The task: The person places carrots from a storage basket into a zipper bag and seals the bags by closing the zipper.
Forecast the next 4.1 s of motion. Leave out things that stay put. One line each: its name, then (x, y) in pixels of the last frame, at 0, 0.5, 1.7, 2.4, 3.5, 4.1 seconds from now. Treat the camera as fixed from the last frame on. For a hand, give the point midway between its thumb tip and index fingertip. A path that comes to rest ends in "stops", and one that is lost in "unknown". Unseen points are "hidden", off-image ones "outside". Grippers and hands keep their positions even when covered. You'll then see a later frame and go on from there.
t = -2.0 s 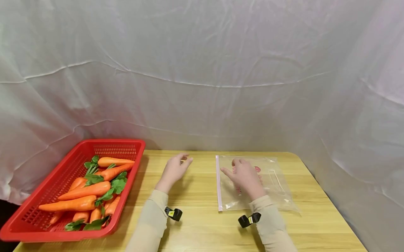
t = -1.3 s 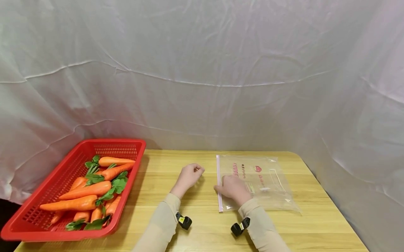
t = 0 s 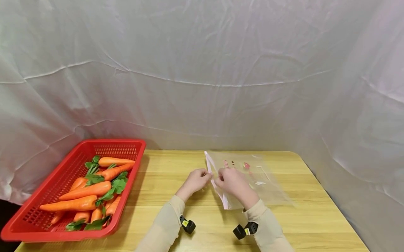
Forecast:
left hand: (212, 177) (215, 178) (215, 180) (210, 171) (212, 170) (211, 164)
right hand: (222, 180) (223, 180) (245, 162) (249, 163) (240, 156) (241, 154)

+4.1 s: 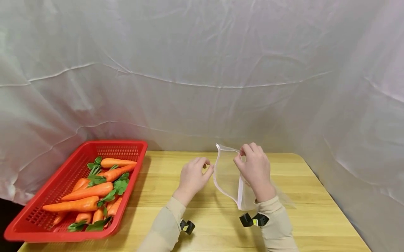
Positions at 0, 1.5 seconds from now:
left hand: (212, 165) (132, 174)

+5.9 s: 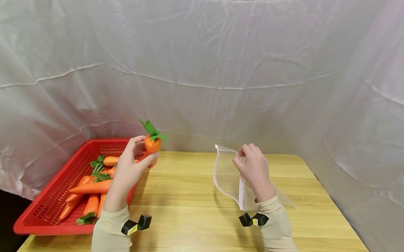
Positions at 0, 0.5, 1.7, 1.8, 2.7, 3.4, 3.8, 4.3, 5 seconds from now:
orange carrot with green leaves: (153, 150) (170, 144) (208, 155) (211, 157) (227, 172) (245, 186) stops
left hand: (155, 146) (169, 139) (201, 146) (204, 148) (221, 166) (221, 165) (214, 161) (198, 158) (164, 161)

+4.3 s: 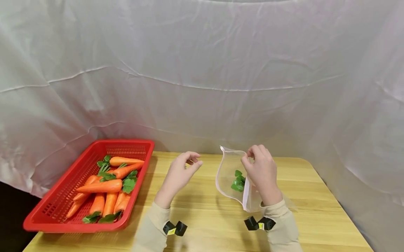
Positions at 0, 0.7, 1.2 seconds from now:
left hand: (202, 160) (169, 163) (144, 165)

